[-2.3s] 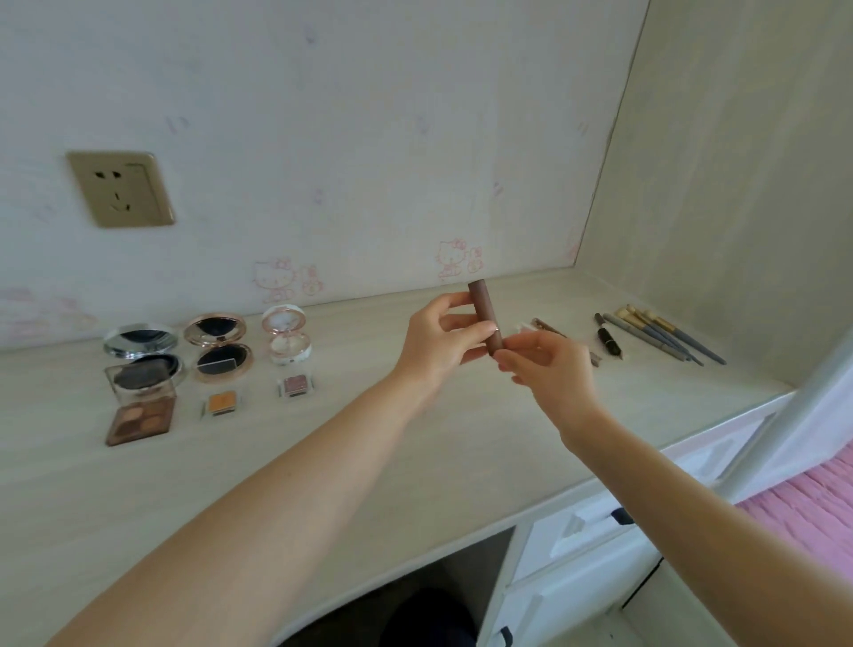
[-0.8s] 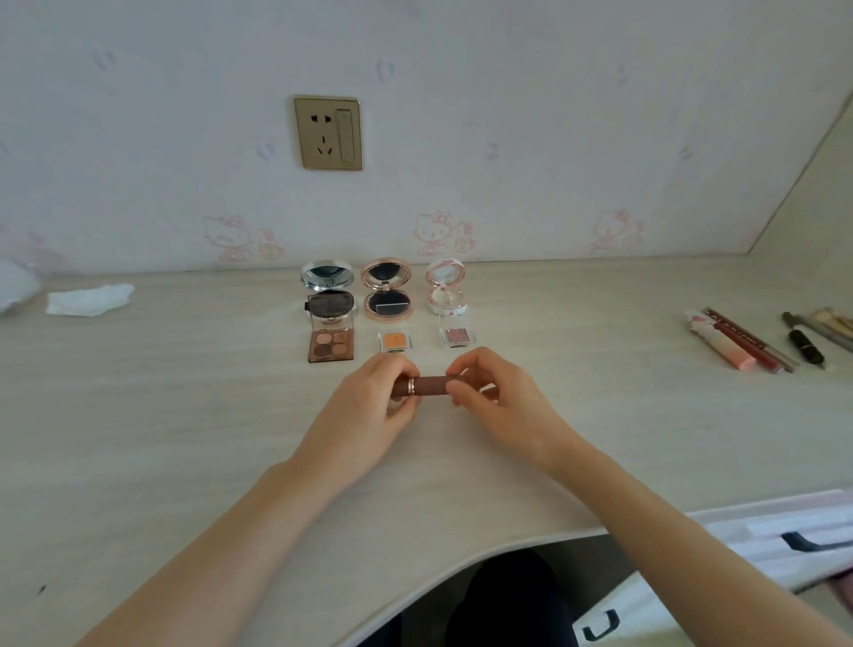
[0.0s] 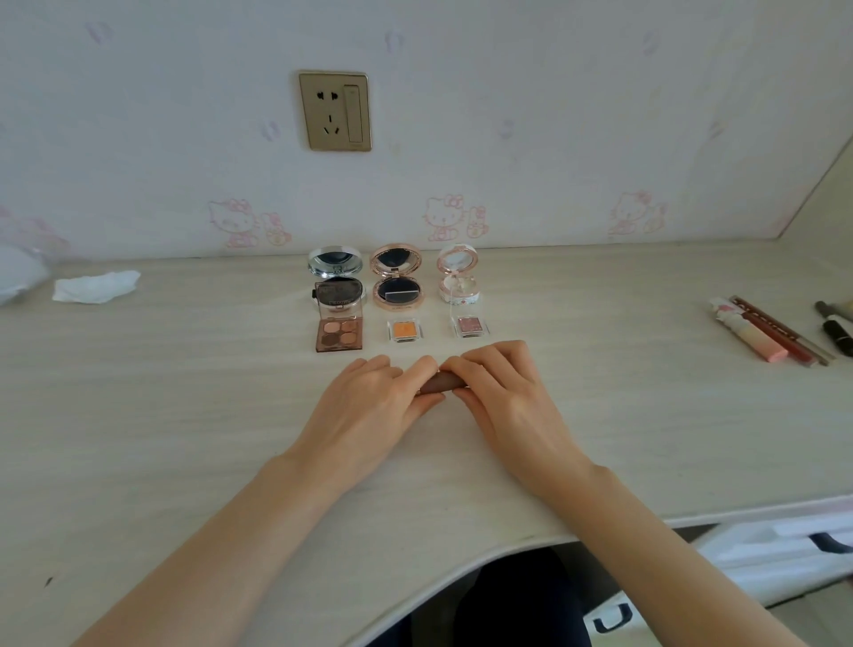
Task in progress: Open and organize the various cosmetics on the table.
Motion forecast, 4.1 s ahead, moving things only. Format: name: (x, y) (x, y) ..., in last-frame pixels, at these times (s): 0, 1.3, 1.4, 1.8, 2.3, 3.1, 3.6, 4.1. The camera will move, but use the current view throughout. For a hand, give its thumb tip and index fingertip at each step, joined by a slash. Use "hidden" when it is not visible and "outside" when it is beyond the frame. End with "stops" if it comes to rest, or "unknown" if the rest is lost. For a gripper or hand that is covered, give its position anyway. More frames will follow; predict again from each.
brown lipstick body: (418, 386) (423, 347) (449, 340) (524, 285) (515, 275) (509, 269) (505, 268) hidden
brown lipstick cap: (444, 382) (507, 354) (525, 347) (577, 291) (541, 283) (523, 275) stops
left hand: (444, 393)/(422, 382) (430, 350)/(433, 347) (457, 344)/(459, 342) (538, 287)/(521, 285) (527, 274)/(511, 264) (506, 274)/(504, 267) (507, 267)/(496, 254) (529, 260)/(518, 265)
right hand: (456, 379)/(449, 365) (504, 366)/(504, 342) (518, 359)/(518, 334) (572, 298)/(577, 277) (538, 292)/(536, 277) (521, 286)/(523, 275) (526, 291)/(528, 268) (606, 314)/(603, 286)

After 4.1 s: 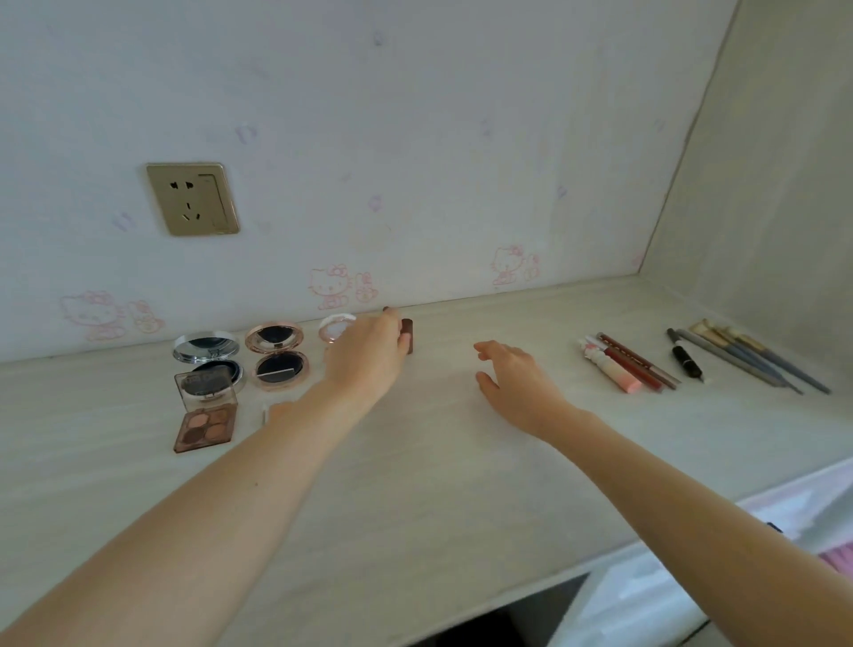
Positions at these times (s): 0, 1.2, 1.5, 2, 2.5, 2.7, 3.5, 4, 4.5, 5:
black lipstick body: (692, 370) (692, 370) (690, 367) (698, 339) (655, 342) (598, 349) (337, 443) (293, 475) (301, 476) (276, 487)
black lipstick cap: (681, 355) (681, 355) (682, 354) (681, 319) (648, 315) (595, 319) (364, 438) (321, 466) (323, 469) (310, 468)
left hand: (399, 326)/(393, 331) (667, 346)/(665, 347) (674, 346)/(668, 350) (686, 319)/(674, 310) (652, 339)/(643, 333) (596, 347)/(589, 339) (349, 448)/(356, 424) (313, 481)/(308, 464) (314, 478)/(313, 474) (310, 484)/(299, 486)
right hand: (481, 369)/(477, 341) (696, 363)/(700, 363) (690, 369)/(690, 359) (699, 350)/(706, 334) (647, 348)/(653, 345) (591, 360)/(599, 355) (377, 427)/(370, 432) (338, 456)/(325, 444) (332, 463)/(313, 460) (331, 465)/(312, 458)

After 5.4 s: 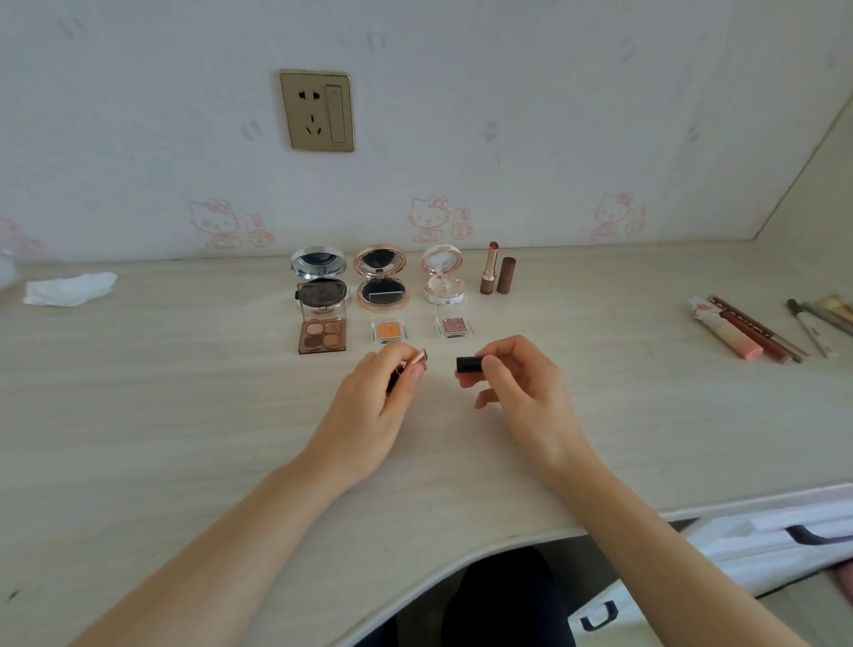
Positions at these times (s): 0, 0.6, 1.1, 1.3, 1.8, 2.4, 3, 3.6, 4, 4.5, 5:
black lipstick body: (405, 370) (433, 364) (505, 299) (504, 290) stops
black lipstick cap: (471, 364) (502, 351) (547, 303) (535, 296) (521, 294) stops
pink lip gloss tube: (740, 341) (740, 341) (740, 341) (740, 341) (740, 341) (740, 341) (740, 341) (740, 341) (724, 335) (727, 324) (658, 319)
white bunny-shaped applicator cap: (706, 313) (706, 313) (706, 313) (706, 313) (706, 313) (706, 313) (706, 313) (706, 313) (708, 313) (700, 297) (627, 290)
left hand: (420, 366)/(422, 378) (437, 360)/(435, 358) (504, 290)/(508, 290) (503, 281)/(506, 284) (500, 287)/(503, 287) (489, 290)/(495, 286) (559, 286)/(566, 266) (689, 323)/(684, 302) (686, 309)/(690, 293) (691, 283)/(675, 264) (631, 288)/(632, 285)
right hand: (487, 362)/(477, 363) (508, 350)/(489, 330) (541, 300)/(545, 294) (530, 300)/(527, 279) (517, 297)/(525, 293) (518, 300)/(523, 287) (633, 325)/(628, 309) (767, 324)/(735, 290) (755, 332)/(724, 294) (747, 333)/(745, 311) (673, 334)/(689, 323)

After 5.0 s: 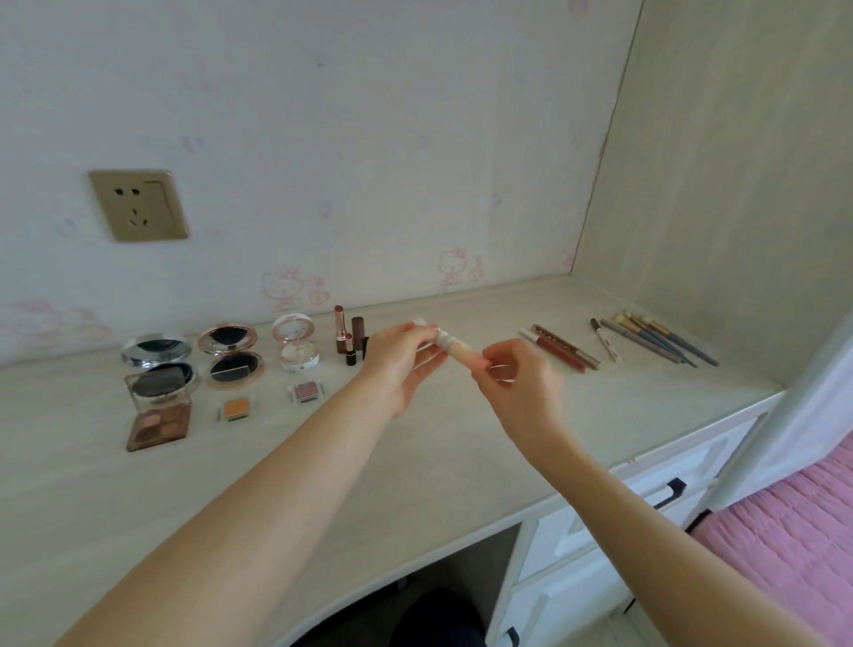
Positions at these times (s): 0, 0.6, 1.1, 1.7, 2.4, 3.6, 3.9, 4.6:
pink lip gloss tube: (468, 356) (363, 374) (272, 402) (250, 450) (264, 447) (264, 449) (265, 448) (260, 443)
white bunny-shaped applicator cap: (439, 336) (333, 345) (258, 351) (297, 410) (296, 407) (293, 407) (296, 407) (304, 396)
left hand: (441, 334)/(439, 331) (347, 371)/(342, 352) (276, 393)/(282, 403) (275, 456)/(260, 421) (270, 449)/(272, 435) (268, 446)/(275, 437) (267, 447)/(272, 435) (264, 438)/(257, 426)
right hand: (476, 367)/(484, 357) (371, 383)/(367, 385) (297, 411)/(284, 413) (257, 426)/(267, 425) (269, 419)/(281, 402) (281, 430)/(287, 398) (277, 423)/(292, 397) (287, 412)/(294, 397)

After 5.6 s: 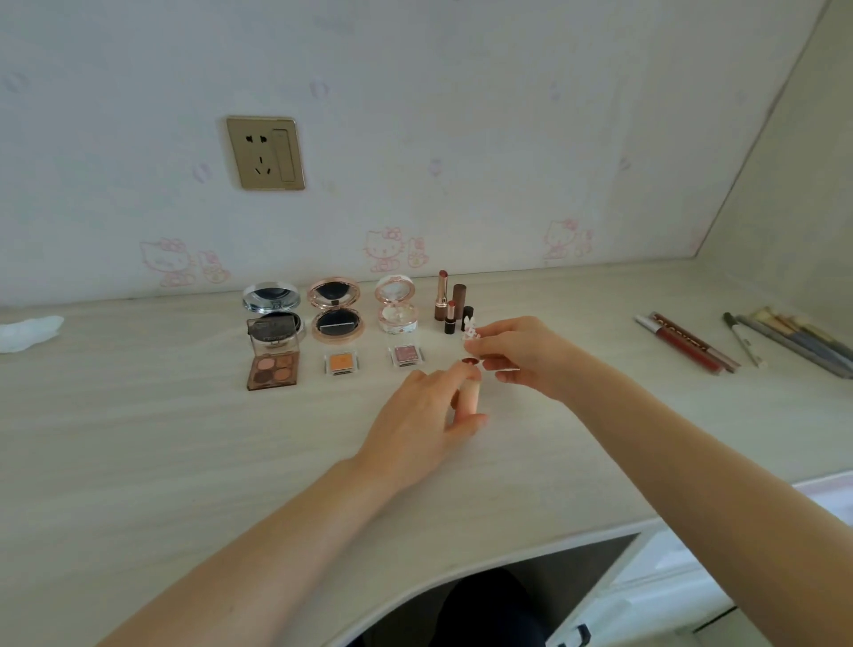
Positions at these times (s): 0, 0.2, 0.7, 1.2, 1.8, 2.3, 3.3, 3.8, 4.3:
pink lip gloss tube: (468, 396) (471, 398) (462, 396) (462, 397) (460, 387) (455, 382) stops
white bunny-shaped applicator cap: (471, 335) (466, 342) (445, 343) stops
brown Colorkey lip gloss tube: (682, 334) (682, 334) (682, 334) (682, 334) (682, 334) (682, 334) (681, 336) (691, 324) (668, 284)
silver-capped lip gloss wand: (724, 358) (724, 358) (724, 358) (724, 358) (724, 358) (724, 358) (712, 356) (724, 342) (728, 309)
left hand: (488, 415)/(480, 381) (492, 412)/(482, 377) (478, 405)/(469, 370) (472, 405)/(466, 372) (472, 396)/(462, 373) (594, 368)/(595, 363) (668, 310)/(653, 303) (675, 303)/(663, 292) (652, 282)/(654, 270)
right hand: (463, 349)/(465, 343) (462, 355)/(465, 351) (441, 352)/(450, 354) (443, 347)/(452, 352) (511, 357)/(509, 347) (659, 386)/(649, 369) (728, 351)/(723, 344) (734, 339)/(730, 345) (734, 304)/(723, 305)

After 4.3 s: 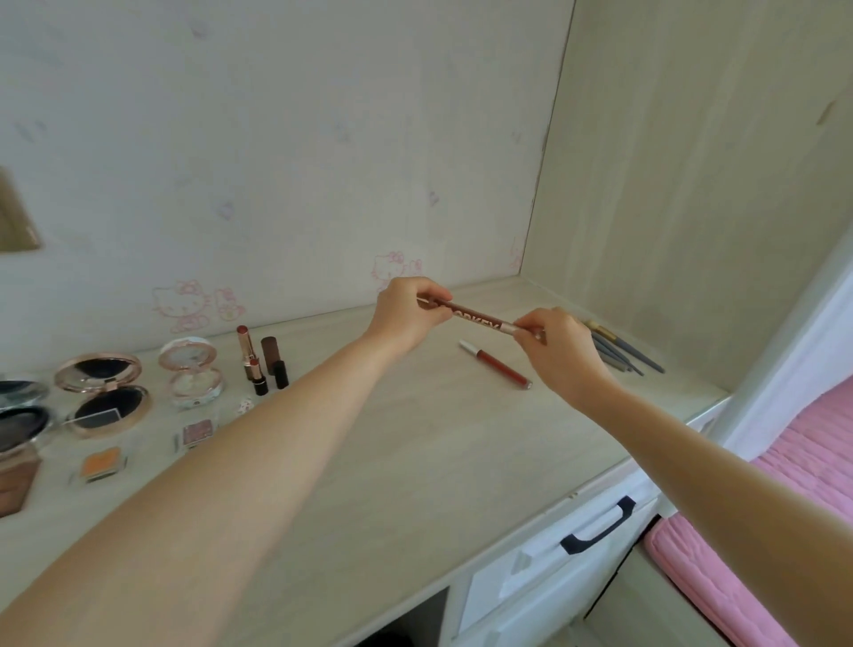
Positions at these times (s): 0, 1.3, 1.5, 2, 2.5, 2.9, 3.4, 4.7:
brown Colorkey lip gloss tube: (465, 312) (30, 542) (30, 544) (30, 549) (37, 553) (38, 553) (31, 551) (173, 535)
silver-capped lip gloss wand: (514, 331) (106, 498) (106, 501) (114, 501) (113, 509) (134, 497) (134, 487) (234, 387)
left hand: (449, 312)/(451, 301) (37, 557)/(10, 548) (29, 562)/(13, 551) (23, 562)/(23, 556) (32, 567)/(27, 562) (26, 567)/(28, 555) (28, 566)/(28, 553) (180, 609)/(201, 526)
right hand: (517, 326)/(512, 326) (127, 480)/(122, 488) (132, 484)/(126, 486) (123, 509)/(112, 484) (111, 496)/(127, 476) (125, 498)/(140, 472) (136, 499)/(139, 461) (229, 387)/(233, 364)

